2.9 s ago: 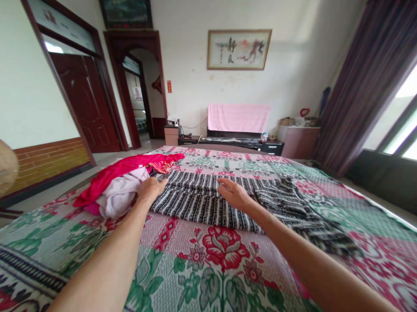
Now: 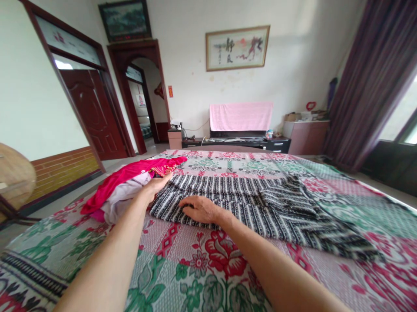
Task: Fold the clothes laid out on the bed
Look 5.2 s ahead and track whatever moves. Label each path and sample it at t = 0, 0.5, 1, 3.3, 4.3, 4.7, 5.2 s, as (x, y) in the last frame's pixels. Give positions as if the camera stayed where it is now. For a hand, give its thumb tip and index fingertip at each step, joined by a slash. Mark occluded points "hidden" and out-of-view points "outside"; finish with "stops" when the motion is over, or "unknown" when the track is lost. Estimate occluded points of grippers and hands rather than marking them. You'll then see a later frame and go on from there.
black-and-white striped knit sweater: hidden (246, 205) (247, 205) (258, 207) (268, 208) stops
right hand: (186, 208)/(177, 209) (196, 193)/(190, 190) (193, 200)/(192, 192) (206, 191)/(208, 172) (238, 191)/(232, 175) (242, 191)/(236, 176) (240, 187)/(237, 175)

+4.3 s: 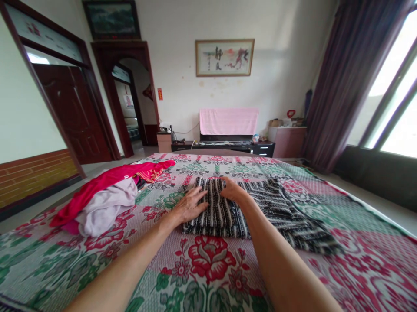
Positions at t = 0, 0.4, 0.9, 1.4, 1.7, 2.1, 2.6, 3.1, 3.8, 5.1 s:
black-and-white striped knit sweater: (251, 210) (251, 210) (250, 210) (252, 212) (253, 210) (255, 211) (250, 211) (246, 210) (246, 211) (239, 211)
left hand: (207, 203)/(207, 192) (212, 209)/(211, 195) (213, 213)/(211, 199) (212, 212)/(207, 194) (212, 212)/(207, 194) (212, 212)/(206, 194) (210, 208)/(205, 191) (197, 193)/(193, 183) (193, 199)/(188, 191) (184, 189)/(180, 191)
right hand: (223, 194)/(218, 179) (227, 194)/(222, 179) (225, 190)/(223, 179) (214, 191)/(213, 189) (222, 189)/(225, 184) (224, 187)/(229, 183) (218, 198)/(217, 180) (200, 195)/(204, 181) (201, 196)/(201, 186) (202, 183)/(199, 187)

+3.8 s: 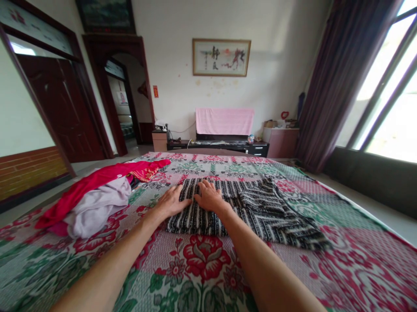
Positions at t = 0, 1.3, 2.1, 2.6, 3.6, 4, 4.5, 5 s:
black-and-white striped knit sweater: (241, 210) (234, 210) (245, 211) (246, 211) (245, 211) (241, 210) (215, 219) (214, 218)
left hand: (189, 199)/(183, 191) (179, 188)/(175, 190) (205, 186)/(213, 184) (231, 241)/(225, 197) (224, 237)/(231, 215) (207, 216)/(223, 216) (171, 198)/(184, 195) (180, 188)/(172, 202)
right hand: (197, 195)/(197, 185) (197, 182)/(195, 186) (216, 167)/(208, 181) (223, 186)/(222, 180) (229, 193)/(226, 183) (230, 192)/(227, 185) (223, 193)/(220, 193) (225, 182)/(232, 184)

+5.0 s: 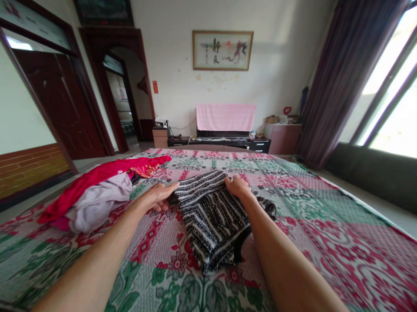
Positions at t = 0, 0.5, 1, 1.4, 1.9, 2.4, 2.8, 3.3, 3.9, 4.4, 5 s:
black-and-white striped knit sweater: (215, 213) (216, 215) (206, 204) (209, 206) (210, 206) (209, 205) (209, 203) (206, 202) (208, 201) stops
left hand: (181, 184)/(174, 198) (191, 193)/(183, 196) (179, 183)/(178, 176) (178, 187)/(182, 183) (178, 186)/(177, 181) (179, 187)/(181, 176) (181, 186)/(182, 179) (173, 198)/(173, 191) (170, 226)/(170, 217) (163, 227)/(173, 221) (177, 201)/(182, 202)
right hand: (227, 178)/(233, 181) (226, 183)/(229, 186) (227, 183)/(229, 184) (226, 185)/(228, 189) (230, 181)/(229, 188) unknown

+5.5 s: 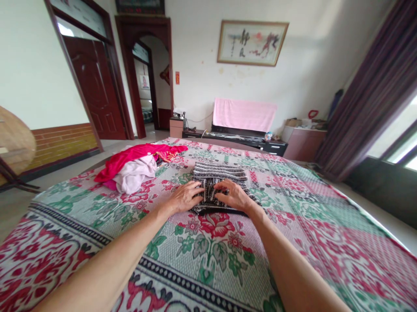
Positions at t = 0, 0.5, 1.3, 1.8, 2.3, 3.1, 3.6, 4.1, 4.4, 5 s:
left hand: (201, 197)/(205, 190) (201, 197)/(208, 199) (200, 197)/(206, 199) (200, 197)/(207, 199) (200, 197)/(206, 198) (204, 199)/(211, 200) (207, 201)/(214, 204) (206, 202)/(213, 204) (205, 199)/(215, 199) (225, 189)/(220, 192)
right hand: (219, 194)/(214, 189) (233, 199)/(225, 199) (227, 197)/(219, 194) (233, 202)/(221, 197) (227, 200)/(218, 197) (233, 194)/(226, 194) (226, 190)/(221, 190) (221, 196)/(217, 196) (228, 187)/(224, 188) (238, 179)/(233, 180)

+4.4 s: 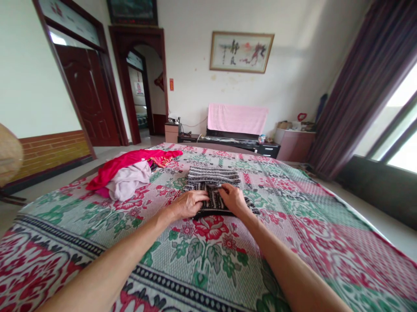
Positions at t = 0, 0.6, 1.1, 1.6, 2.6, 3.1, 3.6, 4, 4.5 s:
left hand: (200, 202)/(210, 203) (219, 192)/(215, 195) (214, 190)/(215, 192) (216, 192)/(219, 193) (210, 186)/(213, 186) (207, 195)/(212, 191) (229, 203)/(233, 201) (239, 213)/(240, 212) (240, 214)/(241, 216)
right hand: (222, 190)/(219, 191) (232, 182)/(227, 183) (234, 185)/(230, 185) (235, 181)/(231, 181) (220, 194)/(214, 192) (224, 193)/(219, 192) (243, 186)/(243, 192) (237, 188)/(238, 192) (238, 187)/(240, 191)

